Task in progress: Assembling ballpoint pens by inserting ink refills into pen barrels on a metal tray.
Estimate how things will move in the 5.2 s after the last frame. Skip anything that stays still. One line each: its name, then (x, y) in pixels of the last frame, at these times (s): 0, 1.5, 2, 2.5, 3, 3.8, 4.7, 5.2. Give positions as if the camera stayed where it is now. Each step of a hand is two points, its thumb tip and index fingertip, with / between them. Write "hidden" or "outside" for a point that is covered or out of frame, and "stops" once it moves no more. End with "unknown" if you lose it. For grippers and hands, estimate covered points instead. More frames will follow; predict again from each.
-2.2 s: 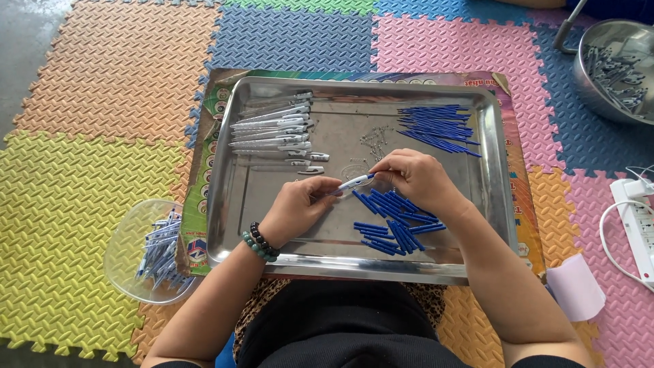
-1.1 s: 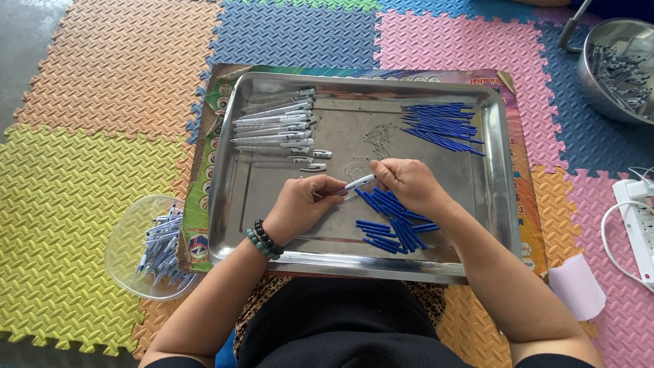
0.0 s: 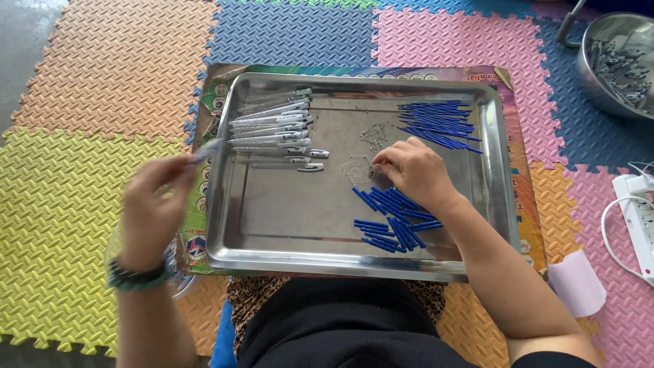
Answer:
white pen barrel: (289, 167) (331, 177) (343, 181) (331, 166) (330, 168) (330, 168) (338, 176) (336, 178)
thin blue ink refill: hidden hidden hidden (417, 136) (373, 149) hidden hidden hidden
left hand: (195, 172)/(192, 159) (322, 185)/(324, 180) (332, 192)/(337, 185) (321, 180)/(328, 170) (319, 181)/(326, 171) (320, 181)/(328, 169) (323, 186)/(331, 177) (321, 185)/(329, 178)
right hand: (378, 166)/(380, 162) (362, 164)/(363, 163) (370, 166)/(366, 159) (432, 136)/(433, 136) (386, 149)/(384, 145) (367, 174)/(372, 169) (367, 165)/(363, 162) (376, 163)/(372, 157)

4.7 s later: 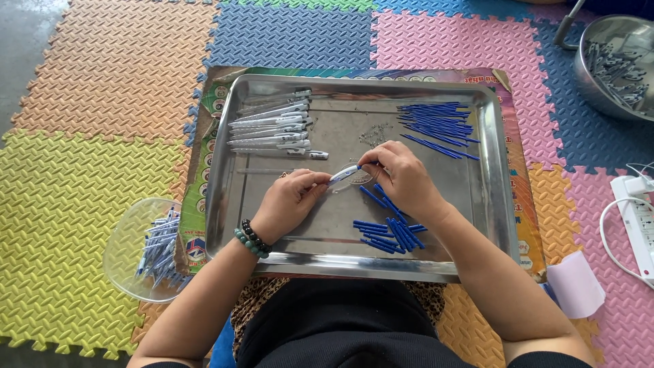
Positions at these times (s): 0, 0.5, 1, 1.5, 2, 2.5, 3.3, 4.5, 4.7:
right hand: (366, 166)/(363, 163) (376, 164)/(372, 158) (368, 174)/(365, 170) (362, 175)/(366, 179) (363, 166)/(366, 187) (366, 162)/(370, 192) (364, 170)/(360, 173) (362, 175)/(361, 181) (365, 167)/(364, 190)

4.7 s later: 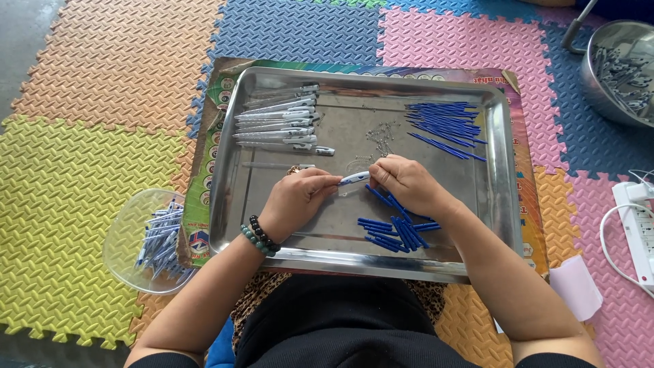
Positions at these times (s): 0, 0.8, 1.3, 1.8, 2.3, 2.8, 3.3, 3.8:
white pen barrel: (346, 181) (128, 214) hidden hidden hidden hidden hidden hidden
white pen barrel: (275, 166) (275, 166) (293, 168) (348, 173) (352, 175) (342, 166) stops
thin blue ink refill: hidden hidden hidden hidden hidden (435, 139) (421, 130) (383, 151)
left hand: (336, 188)/(341, 181) (110, 224)/(102, 209) (290, 172)/(294, 164) (340, 176)/(347, 167) (345, 180)/(353, 170) (336, 171)/(345, 160) stops
right hand: (372, 165)/(371, 187) (398, 178)/(403, 175) (405, 158)/(398, 156) (377, 161)/(376, 157) (375, 165)/(373, 154) (450, 142)/(447, 136) (429, 136)/(430, 133) (399, 150)/(395, 145)

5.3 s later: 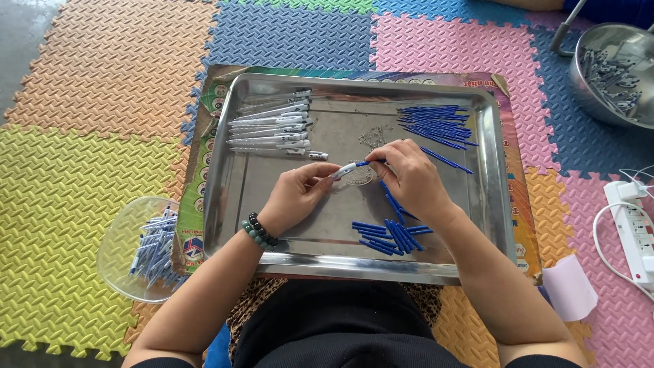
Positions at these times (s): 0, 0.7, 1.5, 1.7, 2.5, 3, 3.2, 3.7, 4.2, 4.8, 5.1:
white pen barrel: (339, 173) (340, 179) (342, 181) (342, 181) (344, 183) (343, 180) (341, 181) (343, 180) (347, 183) (349, 184) (347, 178)
blue plastic pen tube: (368, 163) (367, 172) (364, 176) (363, 177) hidden hidden hidden hidden hidden hidden hidden
left hand: (333, 180)/(340, 168) (330, 184)/(340, 174) (332, 187)/(341, 178) (333, 188)/(341, 178) (338, 188)/(344, 180) (335, 184)/(342, 176) (331, 191)/(340, 177) stops
right hand: (372, 163)/(370, 159) (376, 172)/(373, 168) (370, 179)/(368, 172) (365, 176)/(363, 172) (367, 169)/(368, 193) (367, 163)/(366, 185) (370, 168)/(364, 166) (368, 168)/(368, 175) (372, 163)/(375, 189) (370, 164)/(384, 193) (375, 163)/(372, 172)

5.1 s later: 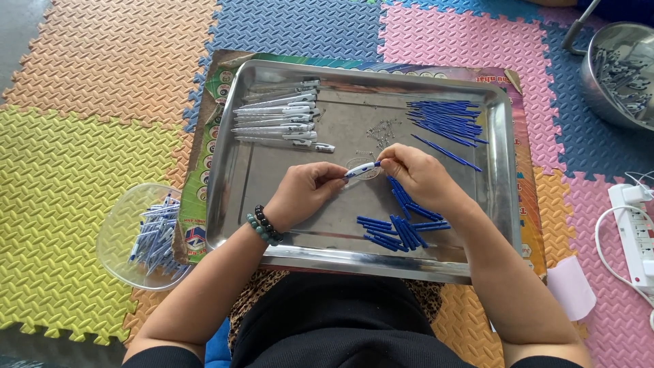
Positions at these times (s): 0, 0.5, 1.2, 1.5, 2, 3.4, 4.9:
white pen barrel: (354, 173) (354, 175) (223, 146) (119, 217) hidden hidden hidden
white pen barrel: (300, 145) (300, 145) (300, 145) (300, 145) (300, 145) (351, 177) (342, 168)
thin blue ink refill: (448, 152) (448, 152) (448, 152) (448, 152) (448, 152) (433, 145) (426, 153)
left hand: (341, 185)/(347, 176) (341, 186)/(347, 177) (214, 166)/(218, 147) (110, 233)/(110, 225) (293, 151)/(302, 150) (356, 183)/(360, 161) (344, 174)/(350, 156)
right hand: (383, 158)/(379, 167) (383, 160)/(377, 167) (402, 145)/(401, 145) (393, 154)/(395, 151) (400, 156)/(396, 152) (444, 153)/(446, 147) (431, 187)/(439, 166)

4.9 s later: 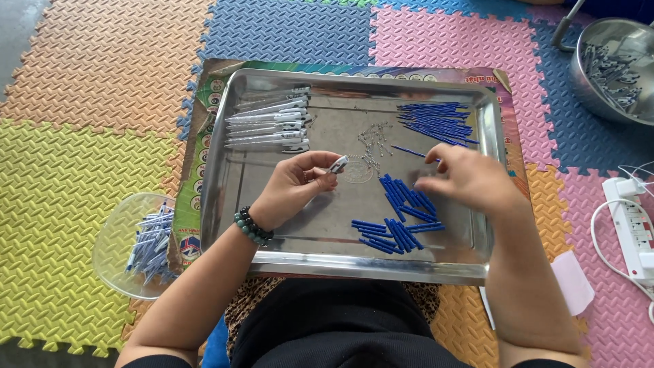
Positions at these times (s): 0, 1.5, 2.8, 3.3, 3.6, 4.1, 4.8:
white pen barrel: (331, 171) (321, 162) (331, 170) (326, 168) (330, 170) (335, 165) (339, 166)
thin blue ink refill: (415, 153) (432, 161) stops
blue plastic pen tube: hidden hidden (353, 150) (356, 158) (355, 163) hidden hidden
bunch of blue plastic pen tubes: (398, 215) (353, 145) (347, 143) stops
left hand: (335, 177)/(340, 158) (326, 168)/(328, 148) (335, 181)/(338, 159) (328, 172)/(330, 161) (330, 175)/(334, 163) (322, 173)/(327, 166) (326, 175)/(330, 170)
right hand: (422, 187)/(430, 166) (368, 163)/(368, 152) (362, 143)/(360, 129) (369, 152)/(364, 156) (363, 158)/(361, 160) (364, 157)/(359, 154) (362, 149)/(364, 165)

